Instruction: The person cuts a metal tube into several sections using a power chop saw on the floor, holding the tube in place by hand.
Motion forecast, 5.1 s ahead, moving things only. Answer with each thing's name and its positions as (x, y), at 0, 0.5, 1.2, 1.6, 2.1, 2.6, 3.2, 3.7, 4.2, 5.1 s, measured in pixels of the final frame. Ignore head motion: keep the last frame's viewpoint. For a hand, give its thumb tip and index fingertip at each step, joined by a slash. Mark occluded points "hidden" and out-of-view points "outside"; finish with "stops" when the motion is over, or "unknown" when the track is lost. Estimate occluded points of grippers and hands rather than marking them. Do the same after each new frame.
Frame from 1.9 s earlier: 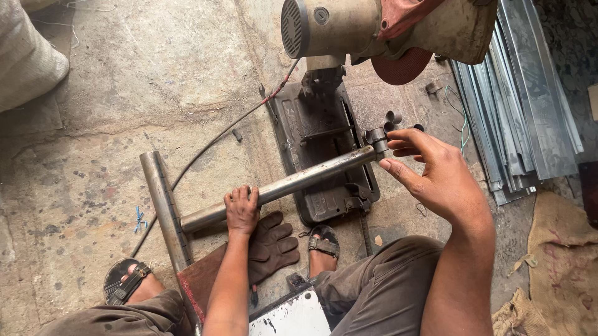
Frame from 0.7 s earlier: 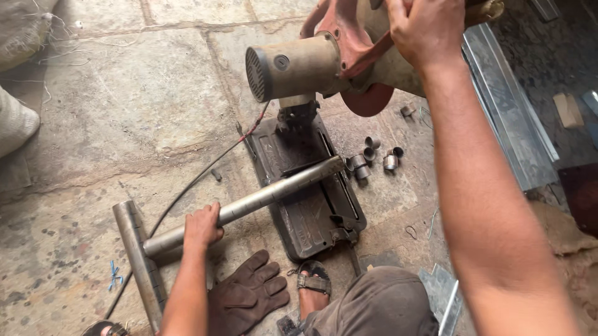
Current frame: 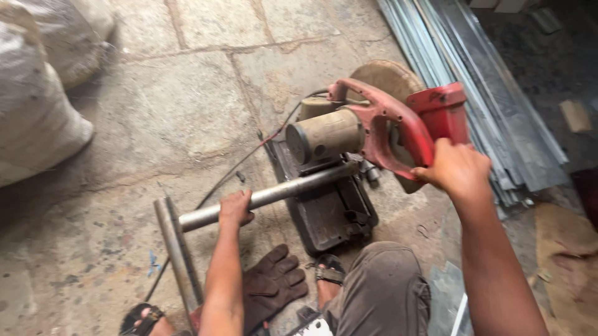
long shiny metal tube: (269, 195) (276, 198) (279, 192) (284, 190) (282, 190) (280, 190) (277, 189) (266, 195) (261, 197) (257, 201)
chop saw with red handle: (374, 126) (381, 129) (380, 143) (379, 143) (378, 142) (375, 146) (371, 144) (362, 149) (362, 155) (358, 156)
left hand: (252, 218)/(248, 198) (265, 210)/(261, 198) (265, 200)/(268, 194) (268, 194)/(270, 190) (270, 200)/(269, 187) (267, 194)/(269, 187) (268, 202)/(264, 189) (261, 203)/(262, 185) (260, 203)/(259, 185) (261, 211)/(256, 190)
right hand: (412, 170)/(440, 148) (402, 145)/(407, 121) (412, 168)/(411, 163) (416, 163)/(412, 160) (414, 165)/(411, 158) (411, 169)/(409, 162) (407, 170)/(406, 160) (384, 185)/(396, 175) (379, 190)/(394, 175) (375, 192)/(392, 177)

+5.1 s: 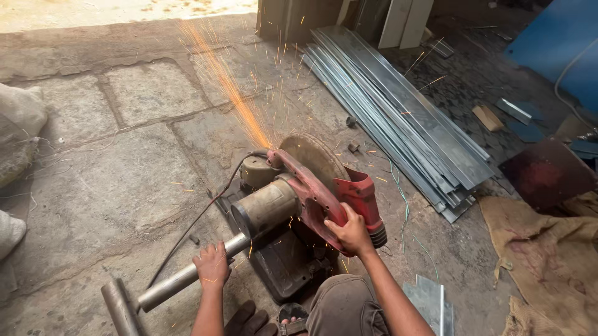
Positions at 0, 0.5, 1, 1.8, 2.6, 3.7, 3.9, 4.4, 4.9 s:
chop saw with red handle: (305, 191) (301, 192) (301, 195) (303, 199) (301, 201) stops
right hand: (326, 222)/(340, 204) (324, 225)/(332, 212) (323, 229)/(331, 215) (326, 235)/(331, 221) (327, 241)/(331, 230) (328, 244)/(332, 234) stops

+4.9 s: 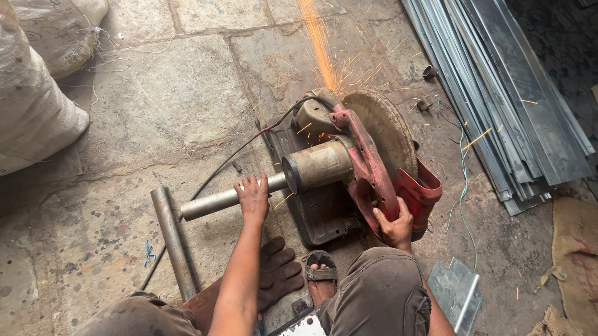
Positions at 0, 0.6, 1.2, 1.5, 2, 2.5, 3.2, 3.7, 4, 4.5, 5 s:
long shiny metal tube: (266, 186) (268, 186) (277, 186) (282, 185) (282, 174) (290, 176) (290, 162) (292, 162) (289, 163) (283, 168) (277, 169)
chop saw with red handle: (358, 160) (359, 159) (383, 109) (388, 75) (392, 74) (386, 131) (389, 125) (389, 119) (388, 121) (379, 131) (386, 134)
left hand: (258, 193)/(261, 174) (258, 194)/(263, 173) (262, 193)/(270, 176) (269, 202)/(266, 180) (254, 181)/(255, 173) (263, 179)/(264, 176) (266, 166)/(265, 163) (268, 167)/(269, 164) (269, 166)/(269, 163) (281, 182)/(272, 164) (279, 176)/(274, 156)
right hand: (376, 208)/(382, 199) (377, 209)/(383, 201) (406, 133)/(417, 120) (411, 69)/(416, 60) (413, 68)/(417, 60) (411, 170)/(418, 148) (420, 171)/(424, 150) (422, 170)/(425, 150) (418, 171)/(422, 153) (402, 176)/(408, 162) (398, 173)/(410, 151)

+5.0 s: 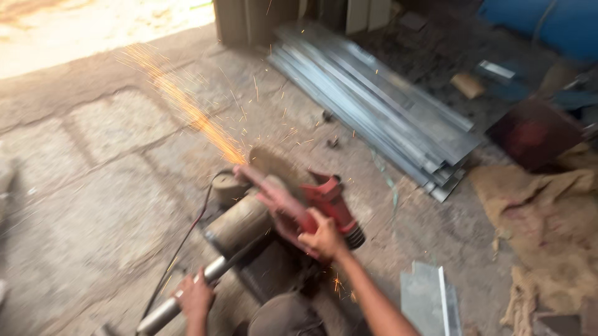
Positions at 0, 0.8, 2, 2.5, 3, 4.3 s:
chop saw with red handle: (278, 205) (277, 209) (277, 215) stops
left hand: (215, 280)/(203, 262) (211, 291)/(198, 273) (218, 288)/(198, 276) (213, 292)/(197, 275) (206, 294)/(197, 273) (201, 286)/(202, 266)
right hand: (301, 233)/(304, 210) (306, 241)/(308, 219) (308, 251)/(309, 232) (307, 253)/(308, 235) stops

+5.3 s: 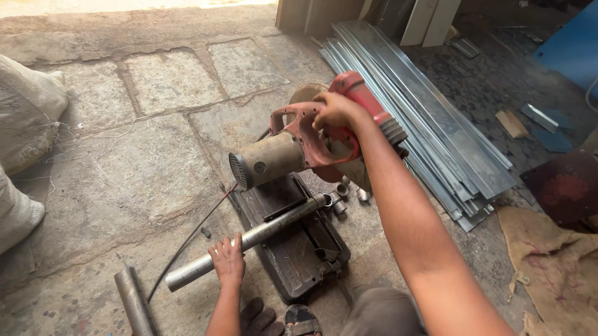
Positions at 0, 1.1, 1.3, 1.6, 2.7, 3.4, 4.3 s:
long shiny metal tube: (249, 240) (265, 233) (263, 232) (262, 231) (262, 223) (262, 219) (257, 223)
chop saw with red handle: (308, 138) (322, 154) (325, 167) (333, 183) (333, 178) (334, 173) (334, 180)
left hand: (238, 253)/(236, 233) (266, 244)/(259, 223) (265, 245)/(257, 224) (267, 241)/(259, 223) (268, 229)/(264, 214) (271, 226)/(264, 210) (268, 230)/(258, 215)
right hand: (317, 129)/(314, 102) (335, 150)/(334, 132) (343, 174)/(344, 162) (356, 197)/(357, 191) (357, 196)/(359, 194) (357, 192)/(358, 190) (354, 196)/(358, 196)

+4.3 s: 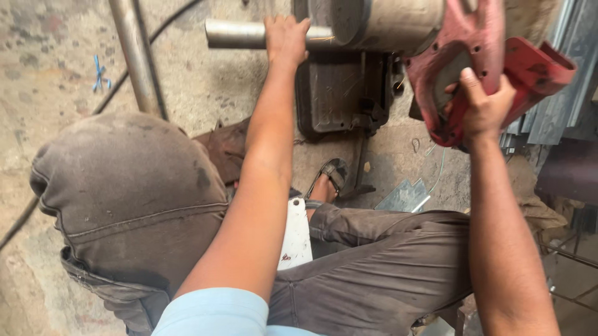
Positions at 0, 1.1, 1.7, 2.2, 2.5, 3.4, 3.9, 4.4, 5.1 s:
long shiny metal tube: (297, 37) (286, 47) (277, 41) (276, 43) (273, 41) (275, 46) stops
chop saw with red handle: (458, 33) (442, 39) (437, 30) (436, 31) (429, 31) (421, 41) (418, 46) (416, 46) (411, 47)
left hand: (305, 55)/(304, 25) (291, 62)/(295, 31) (284, 58)/(292, 27) (287, 59)/(291, 29) (284, 55)/(286, 25) (278, 62)/(284, 31) (277, 60)/(286, 32) (280, 65)/(286, 34) (278, 66)/(288, 34)
right hand: (466, 72)/(466, 75) (441, 80)/(446, 86) (437, 72)/(447, 78) (437, 75)/(449, 74) (427, 78)/(436, 79) (419, 91)/(424, 94) (417, 96)/(421, 99) (413, 98)/(418, 101) (408, 100)/(416, 104)

